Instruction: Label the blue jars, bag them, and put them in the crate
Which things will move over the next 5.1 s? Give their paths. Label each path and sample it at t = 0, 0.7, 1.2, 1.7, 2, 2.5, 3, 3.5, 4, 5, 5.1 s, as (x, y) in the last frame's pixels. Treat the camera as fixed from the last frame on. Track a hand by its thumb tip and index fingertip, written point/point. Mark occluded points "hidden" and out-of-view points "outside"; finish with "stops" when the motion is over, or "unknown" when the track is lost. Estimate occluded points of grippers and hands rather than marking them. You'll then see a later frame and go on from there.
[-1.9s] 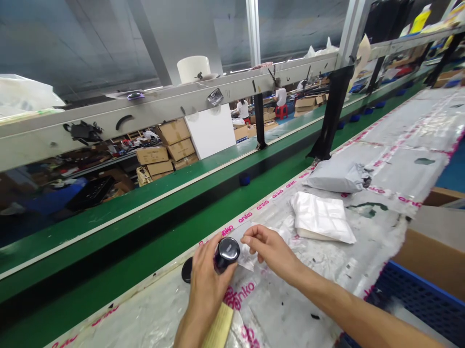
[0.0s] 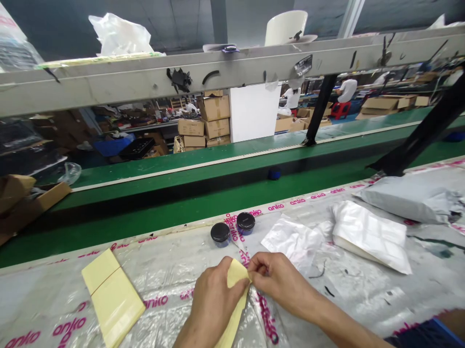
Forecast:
blue jar with black lid: (220, 234) (220, 234) (220, 234) (220, 234) (220, 234) (218, 241) (219, 246) (219, 248) stops
yellow label sheet: (235, 300) (235, 304) (240, 307) (233, 301) (226, 304) stops
left hand: (239, 278)/(235, 277) (237, 281)/(232, 285) (238, 284)/(236, 285) (237, 286)/(229, 282) (223, 248)/(213, 224) (230, 248)/(219, 229) (227, 249)/(216, 233) stops
right hand: (256, 277)/(249, 279) (256, 279)/(251, 282) (260, 284)/(255, 288) (260, 274)/(255, 278) (258, 254)/(256, 257) (241, 245)/(242, 250) (231, 246)/(232, 253) (233, 247)/(228, 252) (233, 248)/(229, 249) (225, 238)/(229, 232) (221, 244)/(227, 236)

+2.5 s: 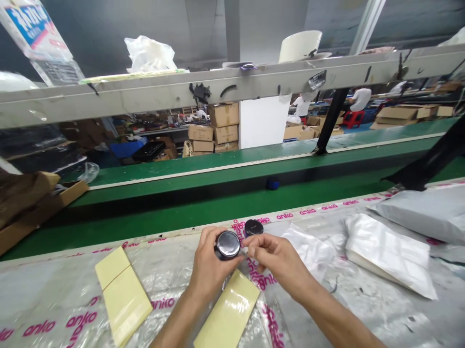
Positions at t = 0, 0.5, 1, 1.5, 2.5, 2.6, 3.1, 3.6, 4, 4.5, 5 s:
blue jar with black lid: (227, 246) (228, 251) (228, 252) (229, 253) (229, 254) (230, 255) (230, 258) (228, 237) (232, 230) stops
blue jar with black lid: (272, 183) (272, 183) (272, 183) (272, 183) (272, 183) (272, 183) (272, 183) (272, 183) (258, 179) (255, 176) (240, 231)
left hand: (239, 253)/(228, 234) (235, 254)/(226, 238) (235, 256)/(226, 237) (237, 256)/(227, 238) (239, 256)/(225, 238) (238, 257)/(226, 239) (241, 261)/(227, 241) (236, 245)/(229, 227) (241, 237)/(234, 221) (233, 230)/(223, 211) (248, 243)/(230, 213)
right hand: (251, 251)/(252, 257) (241, 251)/(242, 258) (242, 253)/(238, 257) (243, 253)/(239, 255) (234, 243)/(238, 237) (231, 249)/(236, 241) (229, 256)/(234, 244) (274, 210)/(272, 210) (256, 184)/(261, 174) (253, 171)/(251, 176) (250, 211)/(234, 230)

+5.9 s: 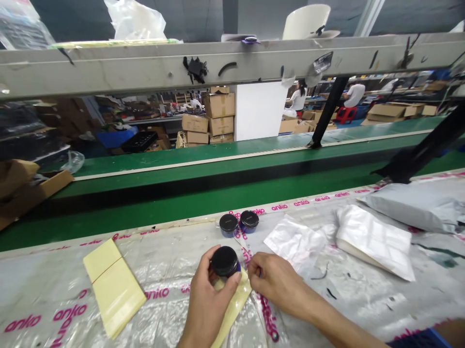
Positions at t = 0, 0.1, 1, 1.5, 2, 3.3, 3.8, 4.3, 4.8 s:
blue jar with black lid: (225, 263) (216, 260) (206, 254) stops
yellow label sheet: (234, 304) (234, 304) (242, 290) (239, 304) (242, 300) (243, 286) (249, 290) (245, 293) (227, 292)
left hand: (234, 269)/(219, 249) (226, 262)/(210, 244) (251, 292)/(234, 253) (245, 285)/(241, 259) (243, 288)/(244, 257) (244, 281)/(247, 295) (247, 271)/(248, 289) (248, 274)/(250, 288) (243, 313)/(248, 296)
right hand: (259, 276)/(252, 281) (259, 276)/(253, 281) (261, 285)/(260, 287) (258, 282)/(256, 285) (260, 285)/(255, 287) (253, 265)/(254, 271) (255, 262)/(255, 262) (252, 273)/(250, 256) (253, 280)/(248, 264)

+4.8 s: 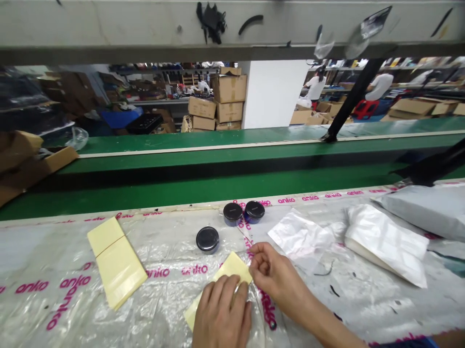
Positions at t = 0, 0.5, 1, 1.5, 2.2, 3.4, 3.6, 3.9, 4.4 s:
blue jar with black lid: (208, 240) (208, 240) (208, 240) (210, 242) (217, 248) (225, 250) stops
yellow label sheet: (227, 278) (223, 279) (237, 294) stops
left hand: (242, 300)/(248, 284) (244, 300)/(249, 287) (214, 249)/(193, 224) (219, 246)/(207, 222) (237, 249)/(217, 231) (234, 250)/(220, 230) (232, 250)/(220, 229) (231, 253)/(223, 232) (231, 254)/(226, 232)
right hand: (254, 270)/(250, 254) (252, 269)/(250, 253) (255, 241)/(258, 247) (248, 238)/(250, 247) (238, 239)/(239, 248) (237, 250)/(238, 257) stops

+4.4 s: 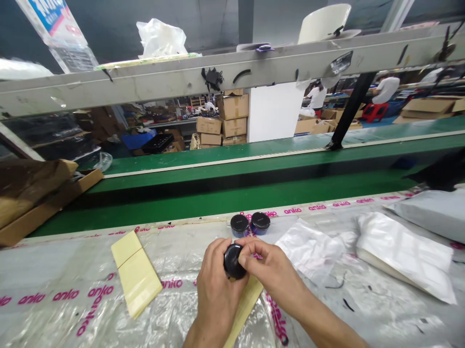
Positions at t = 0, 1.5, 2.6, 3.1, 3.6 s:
blue jar with black lid: (235, 261) (238, 262) (218, 225) stops
thin bunch of white plastic bags: (309, 247) (309, 247) (309, 247) (306, 242) (296, 242)
left hand: (239, 263)/(233, 241) (248, 264)/(232, 242) (228, 229)/(214, 210) (288, 280)/(288, 267) (299, 278)/(293, 271)
right hand: (242, 258)/(243, 264) (244, 247)/(242, 251) (312, 257)/(307, 247) (309, 267)/(301, 264) (316, 261)/(308, 258)

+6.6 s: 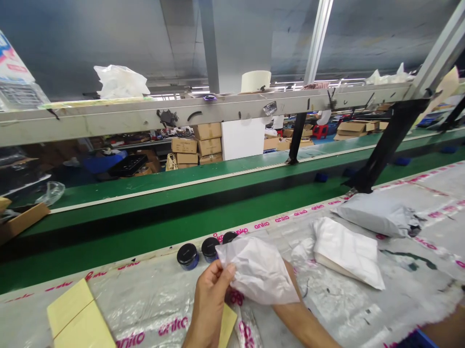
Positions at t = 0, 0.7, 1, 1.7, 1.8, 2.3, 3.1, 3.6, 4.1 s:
blue jar with black lid: (230, 239) (230, 239) (230, 239) (230, 239) (230, 239) (230, 239) (230, 239) (232, 242) (240, 231)
thin bunch of white plastic bags: (256, 270) (178, 318) (174, 317) (163, 312) stops
translucent plastic bag: hidden (240, 272) (207, 308) (216, 296) (220, 297) (236, 273) (232, 247) (232, 244) (237, 234)
left hand: (236, 264)/(237, 261) (161, 313)/(162, 294) (195, 272)/(202, 262) (208, 278)/(203, 290) (211, 279)/(206, 291) (223, 250)/(221, 260) (218, 236)/(220, 240) (224, 234)/(221, 238) (233, 224)/(229, 227)
right hand: (258, 261)/(251, 257) (253, 246)/(248, 243) (220, 259)/(212, 255) (241, 268)/(239, 278) (248, 270)/(248, 280) (243, 245)/(244, 253) (242, 236)/(240, 242) (246, 240)/(242, 243) (249, 221)/(245, 226)

